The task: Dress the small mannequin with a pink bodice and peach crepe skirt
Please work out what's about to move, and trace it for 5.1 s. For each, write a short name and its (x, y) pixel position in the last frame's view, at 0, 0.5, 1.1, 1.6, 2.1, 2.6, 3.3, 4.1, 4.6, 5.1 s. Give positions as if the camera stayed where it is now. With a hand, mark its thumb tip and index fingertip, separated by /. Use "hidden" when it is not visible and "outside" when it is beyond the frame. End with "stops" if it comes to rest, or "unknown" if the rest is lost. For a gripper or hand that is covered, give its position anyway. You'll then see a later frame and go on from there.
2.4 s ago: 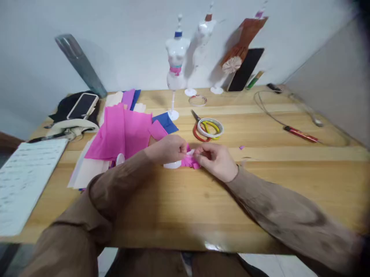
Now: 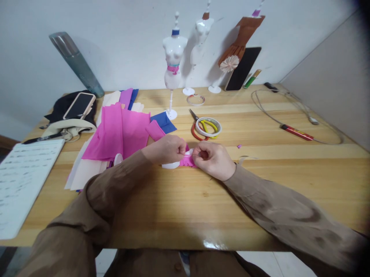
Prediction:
right hand: (196, 157)/(197, 159) (196, 157)/(197, 160) (196, 157)/(196, 160) (197, 157)/(196, 160) (196, 158)/(195, 160) (193, 157)/(197, 159) (190, 158)/(189, 158) (192, 158)/(193, 162) stops

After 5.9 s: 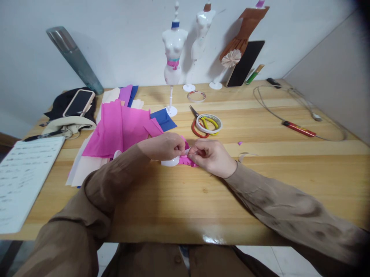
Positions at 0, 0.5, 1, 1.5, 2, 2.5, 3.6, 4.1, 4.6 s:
right hand: (190, 154)/(192, 158) (191, 154)/(192, 159) (191, 154)/(192, 159) (191, 155)/(192, 159) (191, 154)/(191, 159) (190, 154)/(191, 159) (191, 154)/(191, 159) (188, 155)/(190, 158) (189, 135)/(181, 130)

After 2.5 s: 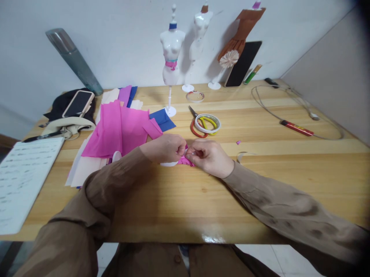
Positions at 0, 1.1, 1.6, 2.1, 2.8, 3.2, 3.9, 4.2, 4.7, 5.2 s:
small pink crepe paper piece: (186, 145) (186, 145) (186, 145) (183, 143) (183, 145) (182, 149) (181, 154) stops
right hand: (189, 154)/(190, 159) (189, 154)/(190, 159) (187, 154)/(189, 158) (188, 135)/(180, 130) (182, 144)/(182, 147) (186, 148)/(186, 150) (183, 153)/(186, 157) (183, 155)/(185, 159) stops

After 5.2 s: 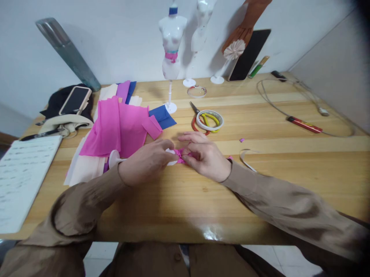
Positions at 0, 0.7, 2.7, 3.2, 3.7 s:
left hand: (168, 158)/(175, 165) (180, 156)/(178, 156) (176, 159)/(185, 159) (171, 153)/(180, 147) (179, 153)/(176, 160)
right hand: (183, 154)/(183, 158) (182, 156)/(183, 157) (189, 153)/(183, 156) (191, 148)/(183, 149) (191, 150)/(185, 153)

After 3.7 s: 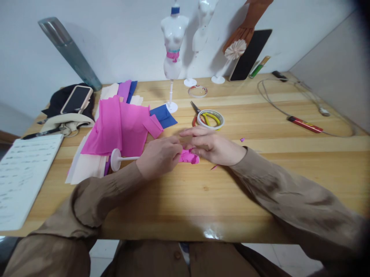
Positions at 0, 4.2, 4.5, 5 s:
small pink crepe paper piece: (185, 153) (182, 143) stops
left hand: (180, 151)/(177, 158) (178, 148)/(184, 153) (179, 139)/(179, 142) (179, 138)/(176, 141)
right hand: (192, 149)/(186, 152) (183, 141)/(180, 142) (183, 140)/(180, 141) (190, 140)/(185, 138)

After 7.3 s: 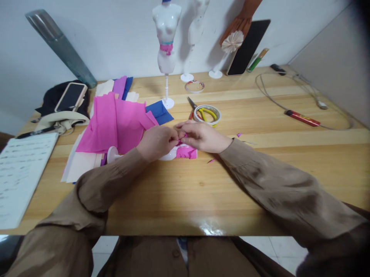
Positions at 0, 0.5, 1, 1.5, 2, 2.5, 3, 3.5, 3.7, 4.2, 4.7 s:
left hand: (178, 140)/(177, 145) (179, 146)/(175, 146) (176, 156)/(173, 141) (176, 156)/(170, 145) (175, 159)/(172, 150) (175, 159)/(172, 150) (174, 156)/(170, 149) (173, 155)/(168, 152) (174, 152)/(168, 152) (176, 144)/(171, 144) (176, 155)/(169, 147)

